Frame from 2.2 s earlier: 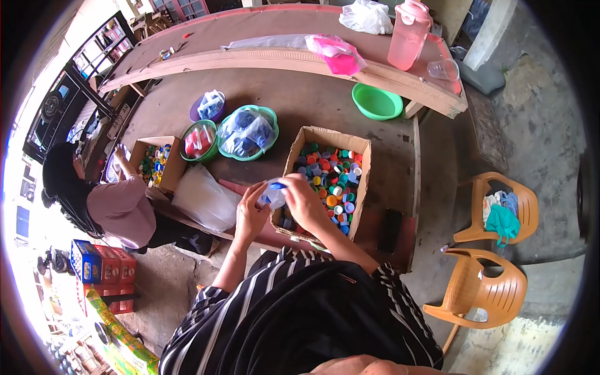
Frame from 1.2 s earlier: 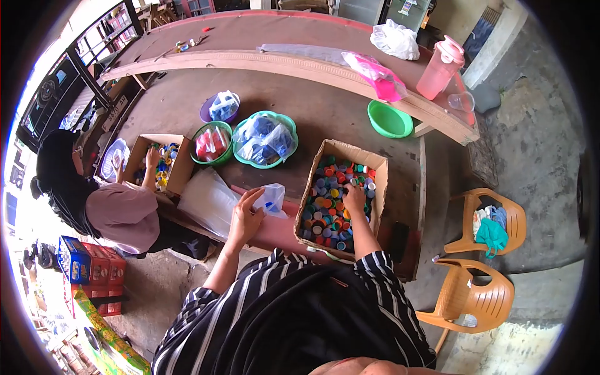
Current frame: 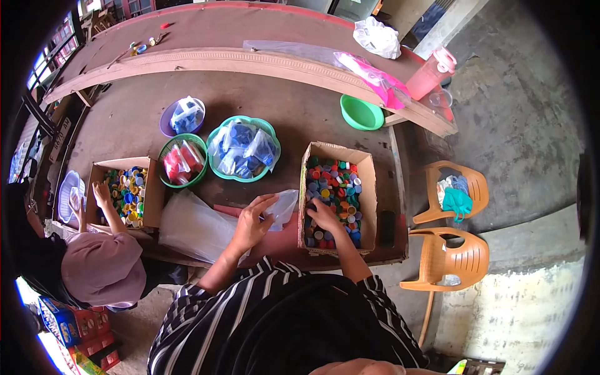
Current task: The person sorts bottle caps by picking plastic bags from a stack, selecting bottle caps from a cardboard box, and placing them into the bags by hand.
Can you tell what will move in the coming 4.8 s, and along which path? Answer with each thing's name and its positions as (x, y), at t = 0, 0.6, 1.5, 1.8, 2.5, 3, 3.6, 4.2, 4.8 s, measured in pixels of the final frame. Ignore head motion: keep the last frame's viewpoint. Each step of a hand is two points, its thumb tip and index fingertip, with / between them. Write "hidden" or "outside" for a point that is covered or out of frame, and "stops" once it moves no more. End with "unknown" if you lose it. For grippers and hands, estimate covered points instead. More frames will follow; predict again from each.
clear plastic bag: (280, 209) (284, 196) (287, 198) (277, 202) (295, 205) (291, 212) (288, 214) (275, 207) (284, 210)
blue bottle cap: hidden hidden (314, 203) (305, 199) (357, 200) (320, 206) hidden hidden hidden
left hand: (270, 217)/(276, 197) (273, 203)/(281, 186) (277, 203)/(287, 185) (261, 182)/(263, 172) (254, 200)/(268, 204) (258, 205)/(273, 211) (250, 209)/(263, 211) (237, 201)/(253, 201) (247, 206)/(263, 207)
right hand: (308, 206)/(312, 201) (313, 200)/(315, 196) (296, 205)/(299, 185) (287, 198)/(293, 195) (348, 204)/(349, 183) (325, 207)/(329, 192) (348, 179)/(349, 170) (320, 191)/(323, 185) (321, 198)/(316, 183)

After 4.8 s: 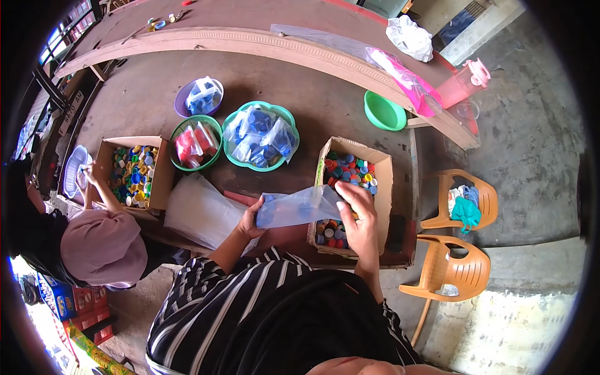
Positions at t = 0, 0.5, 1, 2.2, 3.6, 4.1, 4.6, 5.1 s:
clear plastic bag: (298, 207) (300, 231) (302, 231) (304, 224) (320, 235) (315, 230) (320, 224) (281, 229)
left hand: (259, 196)/(275, 199) (266, 208)/(278, 210) (269, 207)/(279, 209) (267, 208)/(279, 209) (338, 241)/(324, 212) (350, 246)/(352, 221) (306, 231)/(307, 225) (267, 221)/(258, 222)
right hand: (341, 202)/(339, 186) (330, 222)/(329, 206) (331, 184)/(333, 179) (354, 209)/(357, 201) (346, 232)/(344, 228) (333, 191)/(330, 190) (329, 191)/(329, 186) (327, 188)/(329, 183)

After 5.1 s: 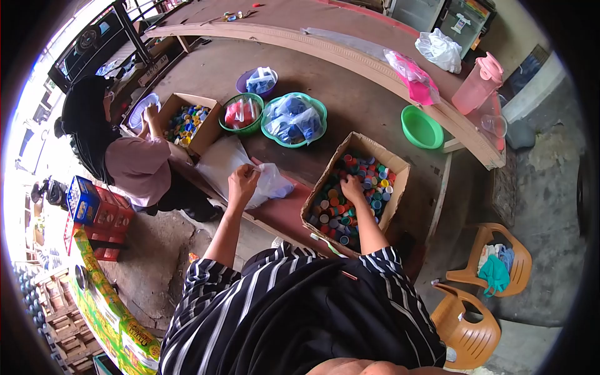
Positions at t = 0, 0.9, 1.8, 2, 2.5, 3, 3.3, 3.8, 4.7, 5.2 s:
clear plastic bag: (271, 183) (274, 166) (273, 145) (271, 145) (269, 146) (282, 151) (278, 153) (266, 148) (244, 153) (243, 153)
orange bottle cap: hidden hidden hidden hidden (345, 171) (263, 188) (263, 188) (263, 188) (266, 165) (268, 153)
blue bottle cap: hidden hidden hidden hidden (355, 170) (331, 162) (273, 158) hidden hidden hidden
left hand: (260, 170)/(255, 171) (273, 152)/(284, 147) (265, 138)/(272, 139) (259, 136)/(270, 133) (262, 135)/(273, 131) (270, 147)/(284, 142) (268, 148)/(281, 142) (252, 144)/(263, 135) (220, 159)/(224, 148) (221, 157)/(225, 145)
right hand: (340, 180)/(345, 177) (296, 149)/(294, 142) (352, 156)/(355, 155) (350, 185)/(354, 181) (349, 176)/(352, 175) (328, 170)/(338, 162) (287, 160)/(293, 147) (279, 210)/(285, 196) (283, 173)/(283, 168) (281, 174)/(284, 165)

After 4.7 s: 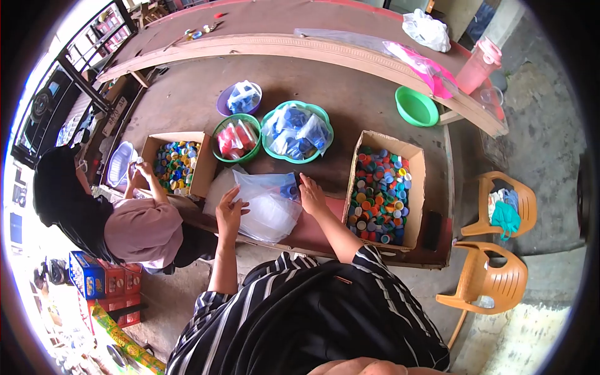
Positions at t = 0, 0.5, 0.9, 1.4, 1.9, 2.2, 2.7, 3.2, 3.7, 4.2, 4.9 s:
clear plastic bag: (265, 187) (267, 187) (296, 184) (334, 196) (339, 197) (343, 200) (349, 200) (346, 199) (292, 183) (305, 180) (352, 188)
orange bottle cap: (308, 197) (305, 183) hidden hidden hidden hidden hidden hidden hidden hidden hidden
left hand: (241, 200)/(240, 186) (243, 199)/(242, 184) (290, 191)/(293, 175) (324, 203)/(327, 187) (331, 205)/(331, 188) (337, 209)/(336, 192) (357, 218)/(361, 200) (358, 215)/(364, 196) (261, 189)/(265, 170) (282, 174)/(287, 157) (345, 172)/(356, 154)
right hand: (303, 192)/(301, 186) (303, 194)/(303, 183) (367, 204)/(367, 199) (377, 211)/(374, 203) (360, 214)/(355, 203) (392, 183)/(389, 175) (371, 204)/(374, 196) (379, 210)/(385, 198) (368, 208)/(360, 199) (370, 198)/(375, 189) (373, 165)/(370, 154)

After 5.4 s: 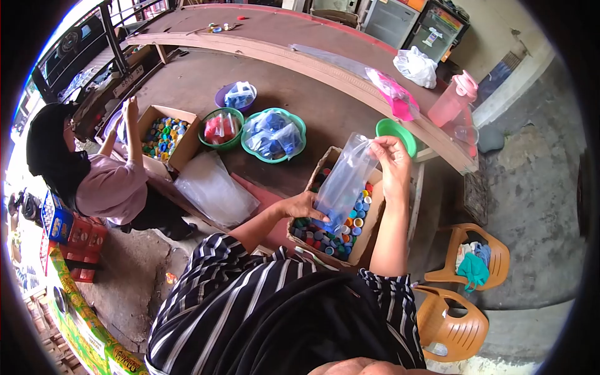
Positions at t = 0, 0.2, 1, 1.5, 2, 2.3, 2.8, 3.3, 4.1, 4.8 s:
clear plastic bag: (342, 185) (343, 195) (337, 248) (338, 246) (339, 247) (338, 247) (337, 247) (337, 247) (351, 249) (297, 195)
left hand: (327, 221)/(333, 206) (332, 221)/(335, 215) (322, 244)/(329, 241) (322, 255)/(319, 254) (323, 260)/(321, 254) (321, 266)/(319, 258) (322, 244)/(318, 240) (326, 260)/(326, 251) (348, 264)/(351, 236) (297, 190)/(300, 192)
right hand: (376, 143)/(377, 138) (378, 168)/(366, 165) (338, 261)/(338, 246) (348, 262)/(349, 256) (341, 271)/(348, 264) (342, 271)/(347, 266) (344, 261)/(350, 258) (344, 261)/(346, 259) (356, 232)/(353, 234) (332, 200)/(335, 190)

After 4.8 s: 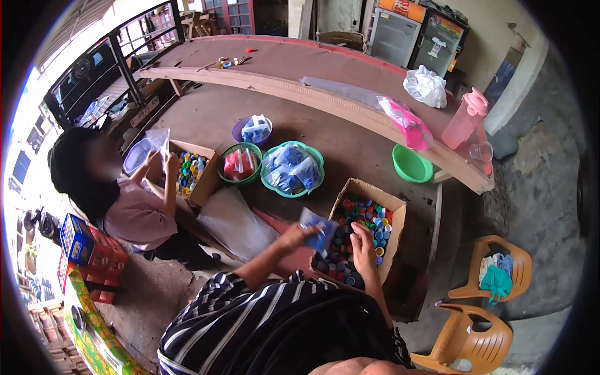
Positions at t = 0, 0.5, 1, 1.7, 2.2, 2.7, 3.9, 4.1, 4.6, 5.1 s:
clear plastic bag: (318, 231) (287, 151) (293, 155) (289, 153) hidden hidden hidden hidden hidden hidden
clear plastic bag: hidden hidden hidden hidden (246, 226) (273, 220) (287, 247) (300, 251) (303, 229) (304, 235)
left hand: (318, 227)/(321, 227) (294, 153)/(290, 153) (290, 160)/(284, 141) (287, 166)/(289, 151) (254, 242)/(255, 231) (263, 224)/(266, 220) (309, 250)/(302, 244) (303, 246)/(300, 242) (298, 234)/(303, 238) (305, 224)/(306, 221)
right hand: (352, 236)/(354, 225) (334, 268)/(339, 259) (339, 264)/(341, 261) (339, 263)/(341, 260) (338, 262)/(339, 259) (329, 261)/(338, 253) (301, 254)/(307, 257) (321, 253)/(325, 256) (332, 238)/(336, 234) (345, 239)/(346, 234)

